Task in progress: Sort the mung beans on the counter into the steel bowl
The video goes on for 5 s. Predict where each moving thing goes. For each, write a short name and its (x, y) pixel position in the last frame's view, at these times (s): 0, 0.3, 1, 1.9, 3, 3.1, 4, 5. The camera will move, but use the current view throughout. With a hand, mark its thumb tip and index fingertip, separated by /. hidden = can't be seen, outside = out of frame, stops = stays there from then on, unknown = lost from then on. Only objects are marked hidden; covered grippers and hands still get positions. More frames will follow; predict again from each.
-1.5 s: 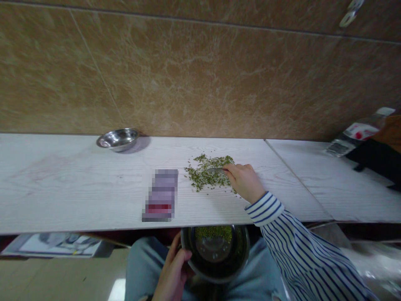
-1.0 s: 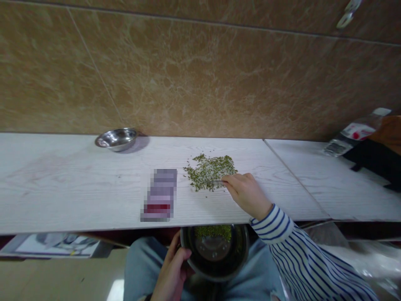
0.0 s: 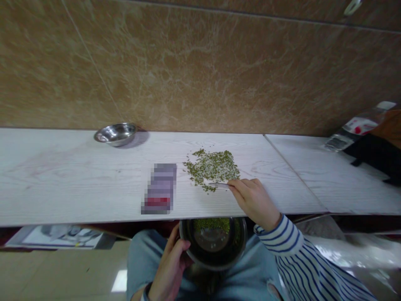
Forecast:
large steel bowl: (213, 238) (213, 239) (221, 240) stops
clear plastic scraper: (220, 186) (224, 186) (246, 191) (247, 194) (239, 195) (241, 193) (227, 191) (226, 195)
left hand: (188, 240)/(186, 222) (188, 240)/(186, 222) (195, 239)/(193, 222) stops
right hand: (231, 187)/(227, 186) (235, 188)/(231, 186) (258, 196)/(254, 192) (260, 199)/(255, 196) (253, 201)/(248, 197) (253, 199)/(248, 195) (240, 196)/(235, 192) (239, 200)/(234, 197)

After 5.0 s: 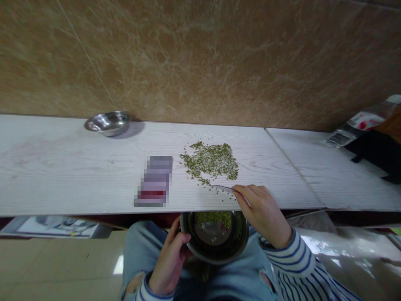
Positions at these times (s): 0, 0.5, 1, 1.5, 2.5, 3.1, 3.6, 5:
clear plastic scraper: (224, 189) (223, 190) (226, 187) (223, 186) (219, 190) (218, 188) (214, 190) (213, 202)
right hand: (237, 194)/(231, 190) (235, 195)/(230, 191) (238, 192)/(233, 188) (236, 191)/(231, 187) (232, 194)/(227, 191) (230, 192)/(225, 188) (226, 192)/(221, 189) (225, 212)/(220, 206)

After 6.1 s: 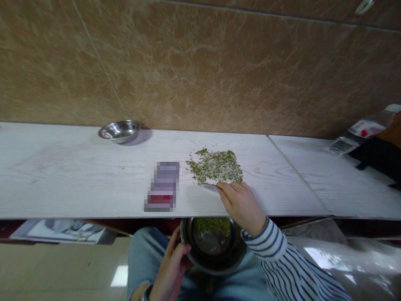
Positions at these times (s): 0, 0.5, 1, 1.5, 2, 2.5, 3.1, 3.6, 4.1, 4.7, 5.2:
clear plastic scraper: (211, 187) (200, 176) (213, 176) (217, 171) (221, 186) (234, 196) (236, 200) (234, 200) (236, 195) (230, 199) (229, 201)
left hand: (188, 243)/(185, 224) (189, 239)/(186, 222) (190, 238)/(187, 222) (192, 238)/(190, 223) stops
right hand: (220, 191)/(215, 187) (209, 183)/(206, 179) (220, 182)/(219, 177) (227, 176)/(225, 174) (234, 191)/(230, 188) (246, 203)/(241, 201) (251, 209)/(246, 206) (250, 209)/(244, 205) (250, 205)/(245, 201) (244, 206)/(238, 203) (246, 209)/(239, 207)

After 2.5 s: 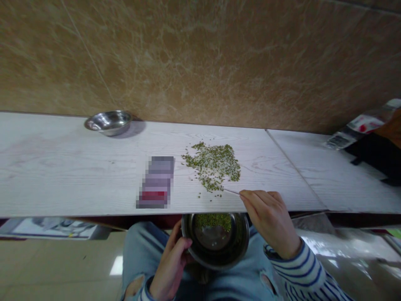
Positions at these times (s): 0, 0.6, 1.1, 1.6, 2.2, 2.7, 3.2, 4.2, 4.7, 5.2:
large steel bowl: (215, 237) (216, 237) (215, 236) (216, 236) (215, 235) (214, 235) (216, 235) (212, 235) (209, 234) (207, 235)
clear plastic scraper: (231, 191) (233, 195) (231, 196) (233, 191) (227, 195) (226, 197) (225, 200) (220, 194) (217, 192) (210, 195)
left hand: (190, 237)/(188, 219) (191, 237)/(189, 218) (190, 236)/(188, 218) (190, 236)/(188, 218) (189, 236)/(186, 217) (189, 236)/(187, 217) (191, 236)/(189, 217) (187, 235)/(184, 217) (185, 235)/(182, 217) (182, 236)/(179, 217)
right hand: (244, 199)/(238, 197) (249, 205)/(243, 202) (248, 205)/(242, 201) (248, 201)/(242, 197) (241, 202)/(236, 199) (243, 206)/(237, 203) (242, 208)/(235, 204) (235, 201)/(229, 198) (230, 200)/(224, 196) (223, 200)/(218, 197)

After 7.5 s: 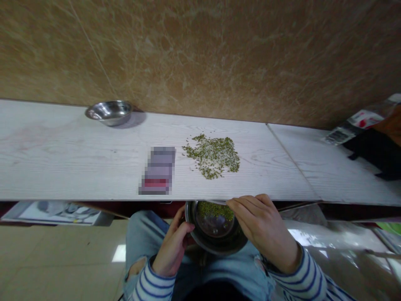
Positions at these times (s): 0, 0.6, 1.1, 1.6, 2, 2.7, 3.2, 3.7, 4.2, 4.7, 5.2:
large steel bowl: (217, 224) (210, 225) (213, 224) (215, 226) (213, 225) (214, 226) (205, 226) (199, 226) stops
clear plastic scraper: (217, 201) (206, 179) (214, 157) (217, 152) (205, 150) (208, 163) (199, 160) (184, 169) (182, 169) (178, 171) (176, 174)
left hand: (193, 223)/(193, 205) (186, 223)/(186, 206) (187, 221)/(185, 206) (189, 222)/(187, 206) (187, 222)/(185, 206) (188, 224)/(187, 206) (178, 226)/(179, 207) (172, 227)/(172, 208) (171, 227)/(172, 208) (170, 228)/(172, 208) (169, 230)/(169, 210)
right hand: (235, 209)/(226, 205) (217, 185)/(213, 180) (226, 162)/(223, 160) (230, 156)/(227, 154) (217, 151)/(213, 152) (224, 167)/(218, 167) (208, 166)/(206, 163) (193, 175)/(189, 171) (191, 175)/(187, 170) (184, 176)/(181, 171) (181, 179)/(178, 174)

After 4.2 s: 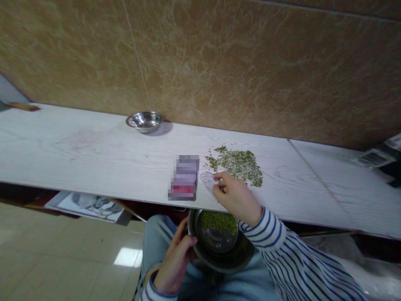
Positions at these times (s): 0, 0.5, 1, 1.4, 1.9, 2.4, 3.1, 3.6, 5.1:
large steel bowl: (222, 238) (221, 240) (220, 240) (221, 240) (220, 241) (220, 241) (221, 242) (217, 239) (213, 237)
clear plastic scraper: (208, 179) (205, 180) (203, 183) (203, 186) (204, 189) (206, 189) (216, 165) (210, 163) (210, 171)
pile of green mung beans: (236, 165) (236, 165) (236, 165) (236, 165) (236, 165) (236, 165) (232, 165) (227, 165) (229, 166)
left hand: (195, 235)/(194, 216) (195, 237)/(194, 217) (193, 238)/(191, 218) (194, 238)/(193, 218) (193, 239)/(192, 218) (194, 240)/(192, 219) (193, 238)/(192, 219) (188, 236)/(188, 216) (185, 234)/(183, 216)
right hand: (217, 186)/(213, 181) (211, 186)/(207, 181) (208, 189)/(205, 184) (208, 193)/(205, 187) (213, 197)/(209, 191) (215, 197)/(211, 190) (225, 170)/(223, 166) (219, 160)/(220, 162) (222, 167)/(218, 168)

